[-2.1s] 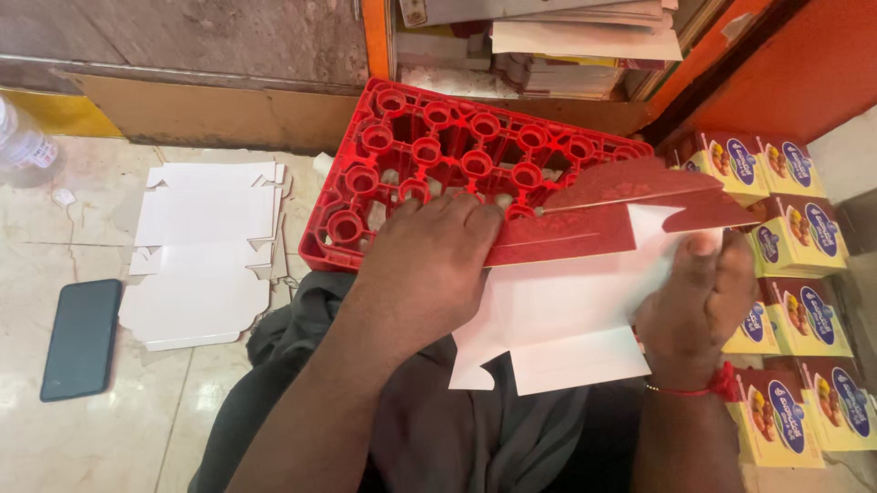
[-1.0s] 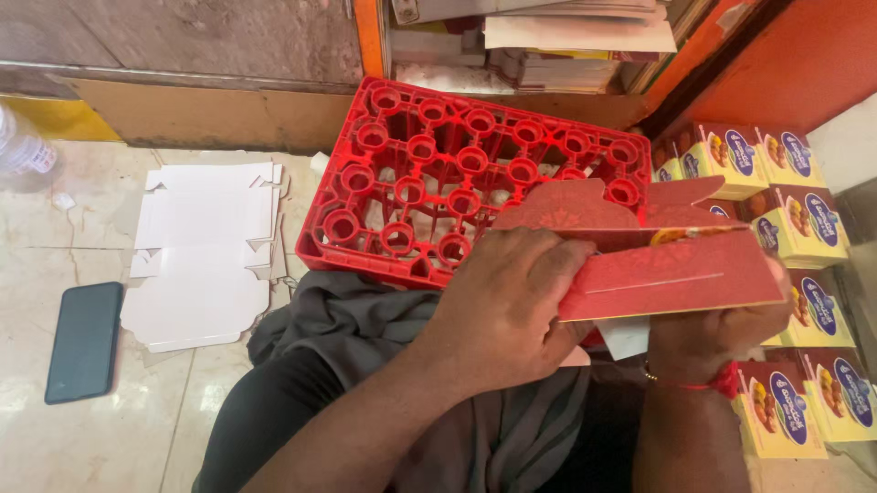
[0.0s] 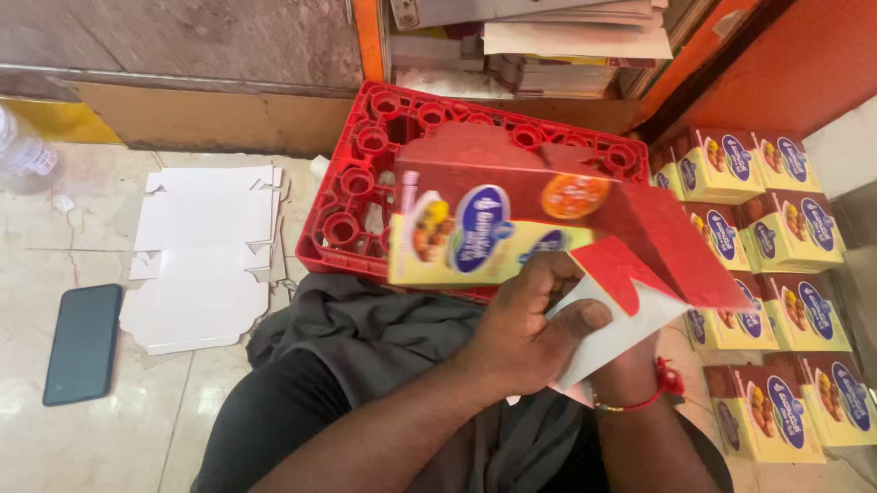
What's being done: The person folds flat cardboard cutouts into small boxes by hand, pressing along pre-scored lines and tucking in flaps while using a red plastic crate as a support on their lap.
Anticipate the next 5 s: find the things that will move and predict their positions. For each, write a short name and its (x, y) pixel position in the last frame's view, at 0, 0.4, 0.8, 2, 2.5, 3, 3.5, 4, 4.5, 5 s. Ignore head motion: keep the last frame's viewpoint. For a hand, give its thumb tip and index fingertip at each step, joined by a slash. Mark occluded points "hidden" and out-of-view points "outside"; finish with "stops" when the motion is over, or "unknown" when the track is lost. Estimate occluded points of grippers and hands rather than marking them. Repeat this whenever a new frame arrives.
yellow and maroon cardboard sweet box: (562, 240) (513, 180) (645, 272) (500, 207) (499, 199) (514, 189) (523, 196) (524, 218) (496, 245) (489, 288)
left hand: (599, 314)/(589, 271) (556, 274)/(534, 257) (651, 394)/(648, 364) (508, 233)/(492, 190) (553, 263)/(546, 212) (539, 256)/(537, 217) (534, 265)/(543, 222) (530, 294)/(529, 284) (564, 360)/(546, 318) (474, 237)/(464, 200)
right hand: (611, 275)/(609, 248) (570, 292)/(586, 265) (781, 241)/(776, 232) (634, 254)/(643, 242) (618, 248)/(632, 239) (604, 258)/(614, 256) (597, 258)/(612, 257) (619, 254)/(628, 229) (571, 252)/(617, 189) (566, 252)/(571, 245)

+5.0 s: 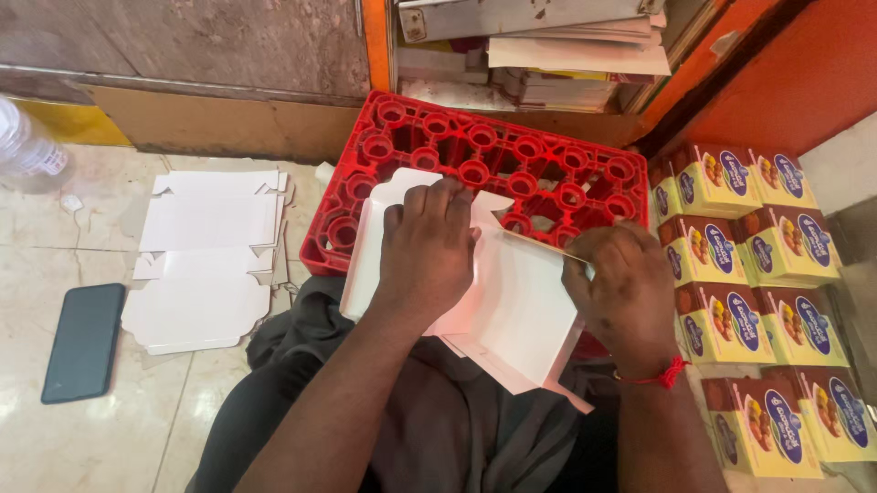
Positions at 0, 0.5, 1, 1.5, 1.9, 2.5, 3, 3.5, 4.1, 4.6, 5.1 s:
yellow and maroon cardboard sweet box: (493, 288) (495, 307) (511, 333) (510, 334) (508, 334) (543, 164) (539, 150) (609, 164) (587, 173) (599, 172) (596, 169)
left hand: (478, 237)/(470, 199) (496, 236)/(496, 229) (521, 253)/(521, 244) (532, 262)/(529, 252) (529, 266)/(530, 259) (578, 281)/(559, 229) (544, 272)/(551, 249) (560, 287)/(536, 213) (524, 243)/(523, 219) (517, 256)/(528, 211) (525, 264)/(531, 228)
right hand: (571, 253)/(576, 247) (570, 270)/(559, 260) (560, 281)/(564, 262) (563, 278)/(571, 264) (557, 272)/(567, 263) (643, 239)/(622, 207) (592, 240)/(588, 206) (629, 227)/(612, 214) (602, 232)/(589, 216) (565, 241)/(598, 209) (554, 248)/(545, 246)

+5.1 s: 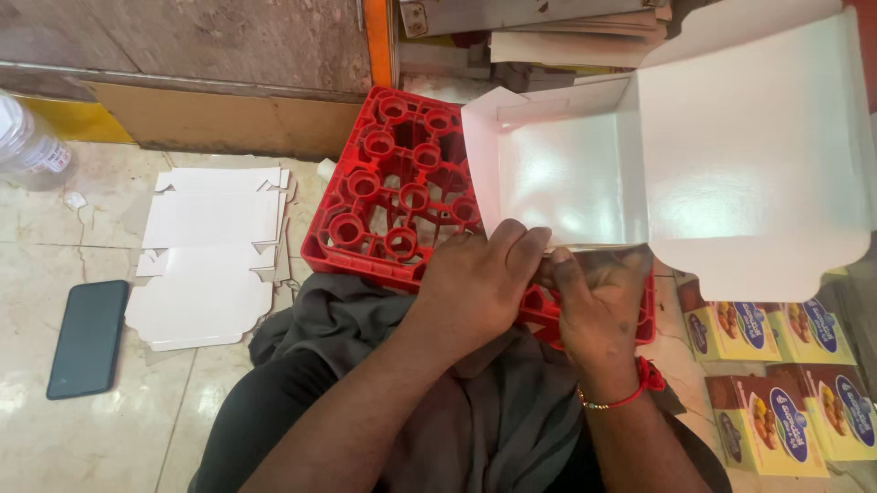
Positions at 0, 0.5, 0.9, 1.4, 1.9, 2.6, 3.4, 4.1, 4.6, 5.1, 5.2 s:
yellow and maroon cardboard sweet box: (603, 171) (598, 169) (603, 192) (603, 247) (529, 168) (527, 158) (525, 166) (541, 166) (550, 174) (511, 203) (518, 203)
left hand: (530, 265)/(537, 230) (538, 269)/(525, 253) (430, 175)/(411, 150) (507, 295)/(502, 175) (495, 220)/(476, 172) (488, 203)/(475, 178) (510, 222)/(470, 155) (513, 240)/(484, 175) (515, 252)/(486, 181) (488, 202)/(471, 191) (492, 207)/(460, 181)
right hand: (559, 250)/(550, 248) (556, 249)/(568, 252) (595, 273)/(610, 203) (617, 252)/(624, 212) (681, 228)/(708, 207) (561, 257)/(572, 250) (543, 249)/(559, 245) (536, 253)/(545, 243) (530, 259)/(540, 250) (545, 253)/(607, 213) (563, 235)/(621, 205)

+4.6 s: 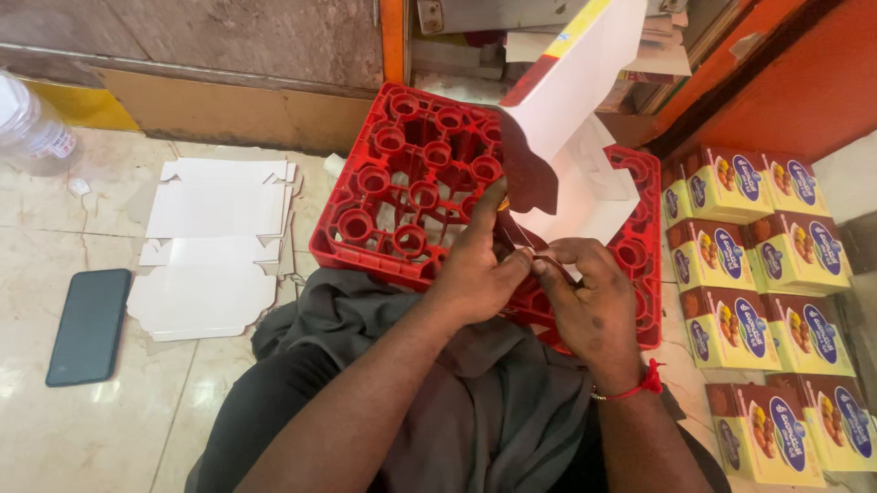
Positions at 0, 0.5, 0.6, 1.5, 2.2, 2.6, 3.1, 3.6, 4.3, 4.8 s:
yellow and maroon cardboard sweet box: (562, 178) (522, 206) (529, 206) (564, 193) (553, 185) (601, 193) (571, 213) (543, 248) (551, 244) (553, 233)
left hand: (525, 255)/(498, 183) (500, 205)/(482, 193) (504, 210)/(471, 183) (541, 246)/(537, 185) (537, 233)/(517, 206) (588, 311)/(609, 261) (530, 229)/(514, 181) (533, 245)/(498, 177) (556, 270)/(497, 174) (529, 244)/(497, 160)
right hand: (540, 262)/(550, 253) (556, 256)/(620, 219) (574, 239)/(632, 211) (561, 255)/(621, 201) (542, 275)/(582, 210) (625, 244)/(637, 190) (567, 271)/(614, 206) (521, 297)/(580, 235) (522, 297)/(595, 220) (508, 312)/(592, 213)

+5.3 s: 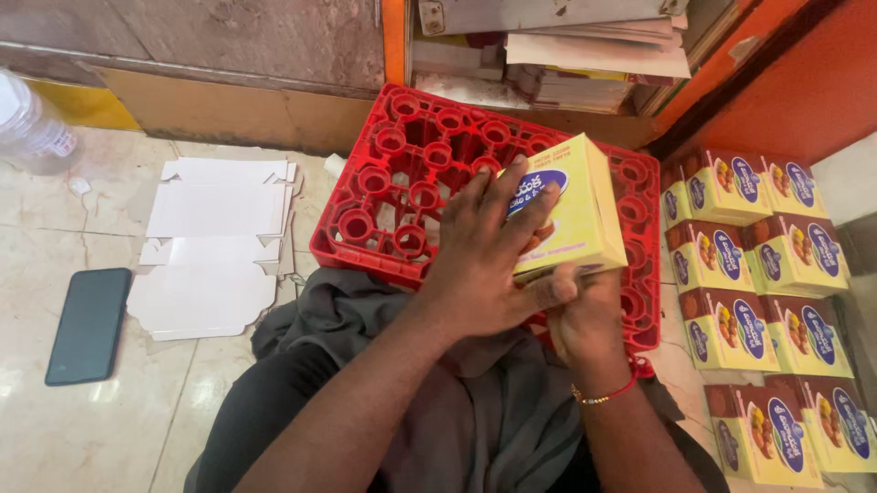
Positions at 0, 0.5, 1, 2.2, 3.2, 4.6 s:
yellow and maroon cardboard sweet box: (565, 212) (569, 233) (564, 240) outside (854, 269) (854, 269)
left hand: (560, 283)/(550, 190) (553, 280)/(558, 238) (554, 288)/(543, 239) (574, 295)/(570, 253) (568, 317)/(570, 275) (545, 304)/(546, 268)
right hand: (562, 261)/(555, 212) (592, 262)/(598, 220) (597, 281)/(601, 253) (828, 312)/outside outside outside

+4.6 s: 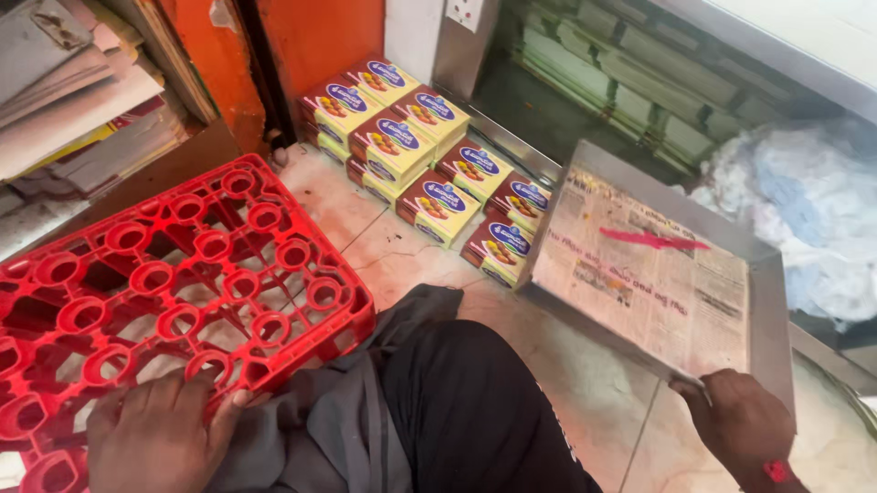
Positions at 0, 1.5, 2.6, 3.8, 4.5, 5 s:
metal tray lined with newspaper: (651, 267) (780, 206) (827, 165) hidden hidden hidden
left hand: (236, 397)/(200, 374) (216, 402)/(196, 369) (217, 406)/(187, 374) (202, 448)/(151, 415) outside outside
right hand: (673, 383)/(703, 392) (764, 338)/(805, 354) (869, 246)/outside (604, 197)/(617, 195) (289, 342)/(303, 322) (207, 378)/(214, 363)

